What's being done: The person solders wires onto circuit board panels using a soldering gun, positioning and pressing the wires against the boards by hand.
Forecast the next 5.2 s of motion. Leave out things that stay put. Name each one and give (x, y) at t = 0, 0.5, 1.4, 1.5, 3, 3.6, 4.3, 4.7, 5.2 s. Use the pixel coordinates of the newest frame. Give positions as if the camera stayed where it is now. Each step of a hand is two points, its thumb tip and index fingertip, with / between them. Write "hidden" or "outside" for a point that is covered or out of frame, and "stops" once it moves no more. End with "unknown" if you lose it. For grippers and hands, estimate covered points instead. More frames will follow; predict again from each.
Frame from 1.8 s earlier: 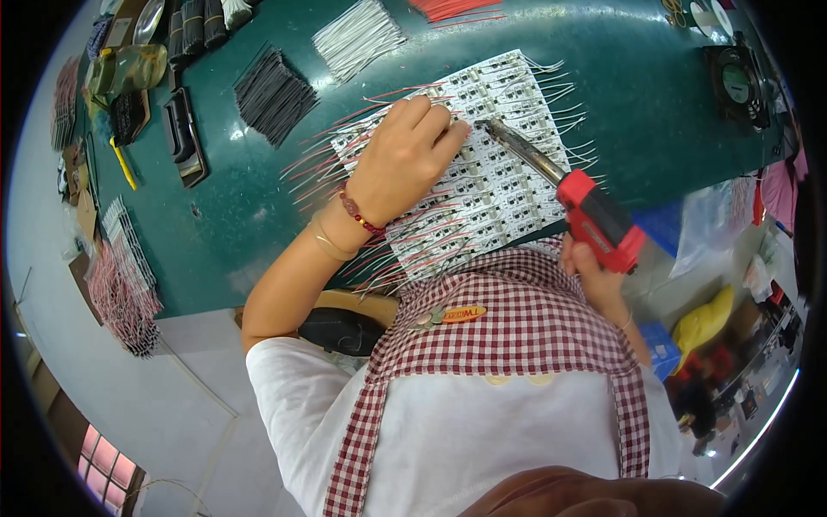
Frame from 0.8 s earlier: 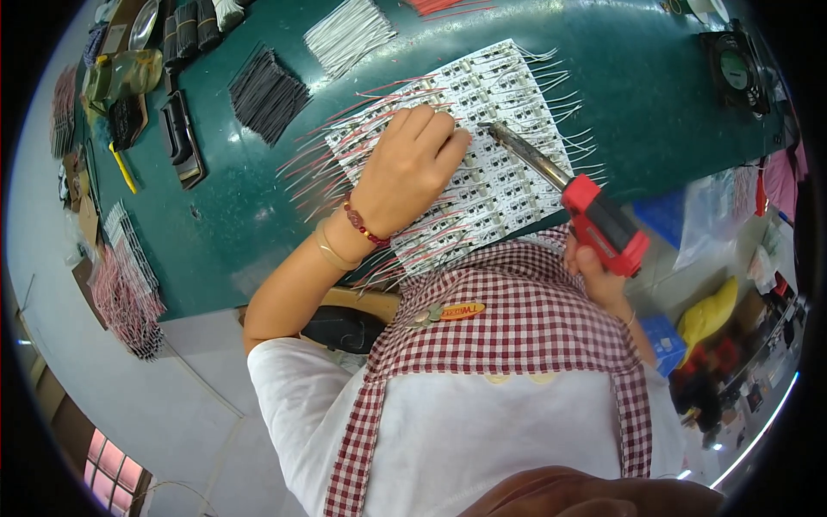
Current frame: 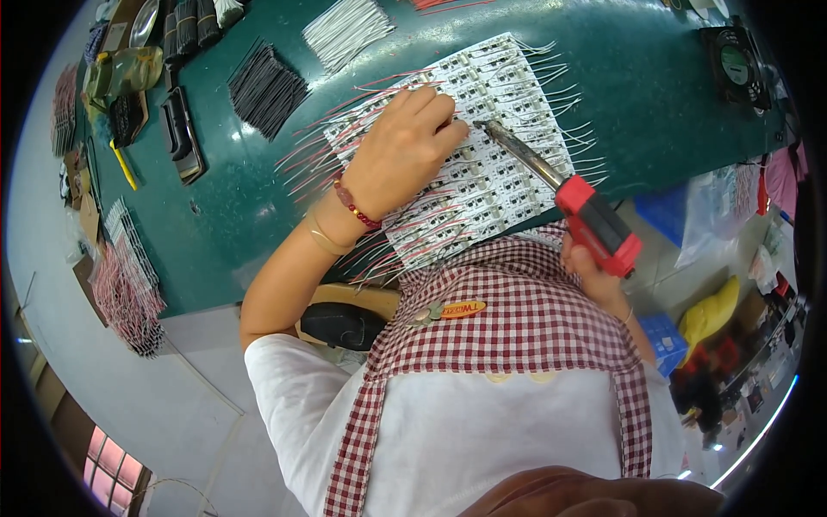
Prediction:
red and black soldering gun: (583, 208) (590, 220) (597, 224) (597, 226) (584, 235) (583, 235) (582, 233) (597, 237) (589, 246)
small bunch of red wires: (467, 125) (476, 142) hidden hidden (479, 154) (480, 157) hidden hidden hidden
left hand: (442, 140)/(464, 128) (456, 159)/(469, 144) (455, 160)/(472, 145) (455, 159)/(470, 146) (460, 171)/(470, 158) (461, 172)/(472, 158) (462, 175)/(472, 161) (463, 174)/(475, 161) (467, 188)/(481, 174)
right hand: (563, 250)/(560, 233) (572, 258)/(567, 251) (571, 266)/(567, 258) (573, 266)/(567, 259) (565, 271)/(565, 259) (565, 271)/(566, 257) (563, 270)/(565, 257) (571, 273)/(569, 264) (571, 282)/(571, 268)

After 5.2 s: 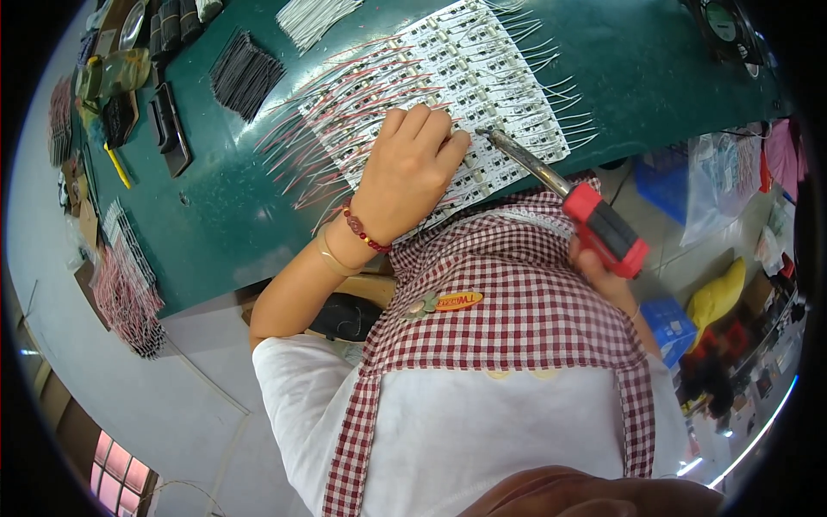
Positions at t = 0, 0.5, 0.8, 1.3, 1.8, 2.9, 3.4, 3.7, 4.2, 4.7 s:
red and black soldering gun: (589, 215) (599, 213) (601, 221) (591, 227) (582, 229) (588, 236) (594, 237) (600, 237) (591, 243) (593, 242)
small bunch of red wires: hidden hidden hidden (472, 146) (474, 147) (482, 163) (482, 160) (485, 164) stops
left hand: (448, 155)/(462, 139) (449, 151)/(466, 139) (454, 166)/(472, 149) (448, 169)/(473, 152) (449, 167)/(473, 151) (459, 180)/(482, 167) (463, 179)/(484, 168) (471, 184)/(493, 170) stops
right hand: (572, 254)/(571, 240) (576, 254)/(573, 245) (579, 260)/(577, 253) (574, 262)/(575, 250) (570, 263)/(572, 252) (574, 267)/(577, 258) stops

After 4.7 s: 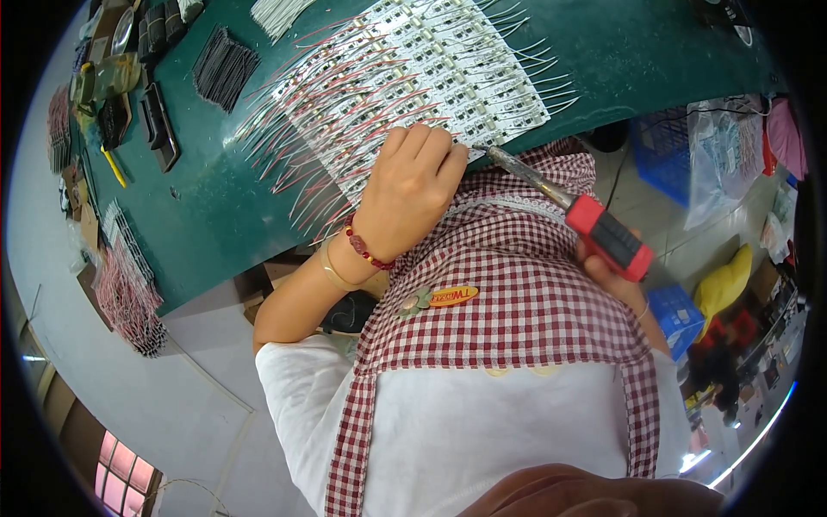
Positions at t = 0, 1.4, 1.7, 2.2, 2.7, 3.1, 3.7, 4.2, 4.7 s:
red and black soldering gun: (592, 225) (608, 211) (633, 185) (672, 149) (672, 130) (668, 127) (649, 124) (661, 98) (587, 49)
small bunch of white wires: hidden hidden hidden hidden hidden outside outside (316, 6) (488, 113)
left hand: (445, 166)/(466, 149) (444, 170)/(459, 151) (437, 163)/(438, 151) outside (305, 13)/(295, 9) (297, 8)/(290, 10) (293, 1)/outside (301, 6)/outside (477, 107)/(476, 99)
right hand: (578, 257)/(580, 246) (589, 251)/(585, 241) (616, 230)/(597, 190) (667, 204)/(636, 148) (673, 181)/(639, 132) (671, 177)/(635, 127) (639, 170)/(619, 131) (660, 150)/(620, 101) (539, 125)/(544, 104)

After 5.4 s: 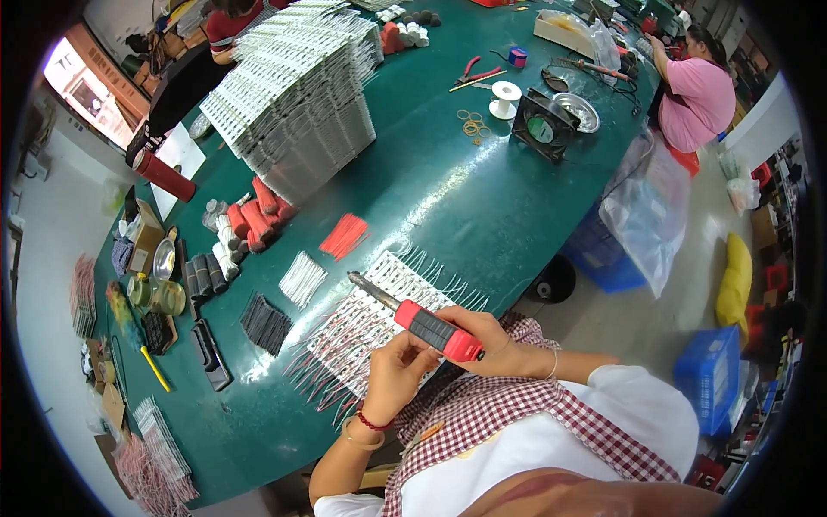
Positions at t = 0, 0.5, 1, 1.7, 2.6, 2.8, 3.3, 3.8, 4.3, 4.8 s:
red and black soldering gun: (425, 323) (423, 320) (443, 303) (448, 277) (445, 284) (449, 285) (464, 298) (470, 294) (474, 304) (477, 309)
small bunch of white wires: (434, 355) (430, 353) (442, 348) (357, 291) (356, 292) (356, 292) (366, 299) (363, 297) (370, 302) (374, 305)
left hand: (436, 347)/(431, 349) (428, 350)/(428, 348) (437, 351)/(436, 347) (347, 309)/(352, 299) (352, 309)/(357, 298) (352, 309)/(357, 297) (361, 316)/(364, 303) (360, 315)/(363, 304) (366, 323)/(367, 312) (370, 324)/(369, 313)
right hand: (442, 359)/(431, 319) (440, 355)/(431, 317) (445, 345)/(443, 325) (451, 307)/(459, 307) (446, 320)/(454, 316) (451, 323)/(456, 316) (464, 335)/(468, 325) (471, 336)/(471, 325) (479, 330)/(484, 337) (478, 347)/(477, 334)

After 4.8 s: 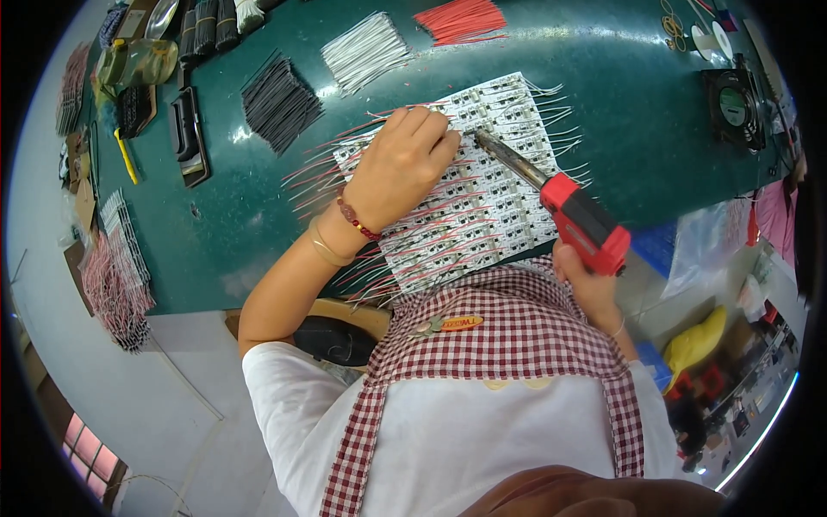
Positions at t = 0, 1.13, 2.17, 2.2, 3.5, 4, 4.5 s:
red and black soldering gun: (571, 209) (575, 226) (594, 239) (592, 240) (577, 243) (587, 250) (571, 252)
small bunch of white wires: (460, 132) (467, 148) (468, 155) (468, 158) (473, 162) (476, 171) (476, 178)
left hand: (442, 155)/(448, 140) (450, 169)/(463, 153) (454, 180)/(459, 166) (454, 183)/(461, 169) (456, 182)/(468, 169) (459, 192)/(465, 180) (459, 192)/(472, 185)
right hand: (549, 253)/(553, 236) (552, 266)/(554, 249) (572, 276)/(571, 241) (571, 278)/(570, 243) (555, 277)/(554, 269) (564, 285)/(559, 282) (550, 287)/(549, 284)

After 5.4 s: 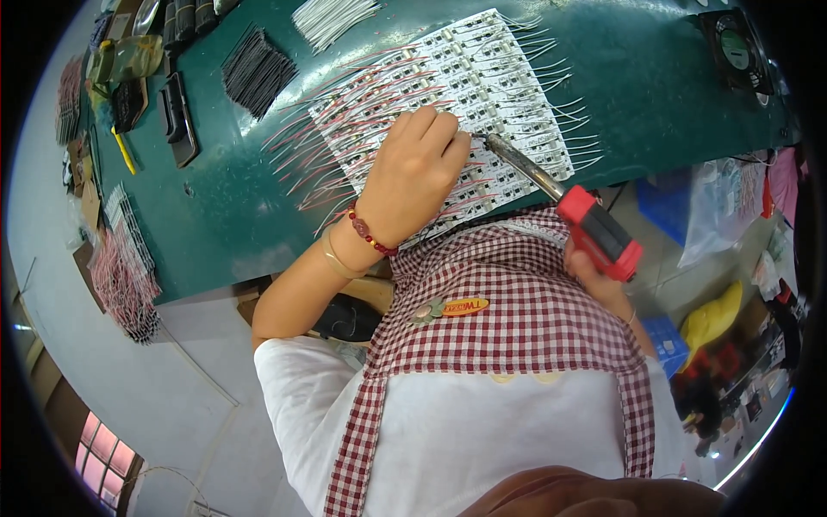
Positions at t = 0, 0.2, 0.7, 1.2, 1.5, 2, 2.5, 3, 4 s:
red and black soldering gun: (584, 217) (590, 219) (588, 225) (578, 227) (589, 227) (585, 238) (593, 237) (586, 245) (590, 243)
small bunch of white wires: (469, 134) (468, 134) (466, 147) (468, 145) (468, 144) (474, 159) (472, 157) (475, 168) (474, 167)
left hand: (448, 155)/(468, 140) (448, 156)/(465, 141) (449, 169)/(465, 153) (446, 163)/(466, 152) (446, 164)/(465, 153) (453, 176)/(473, 164) (452, 177)/(471, 163) (459, 186)/(476, 174) (458, 186)/(474, 173)
right hand: (563, 256)/(564, 248) (564, 259)/(564, 250) (565, 262)/(566, 253) (561, 263)/(561, 249) (565, 265)/(565, 251) (566, 270)/(570, 261) stops

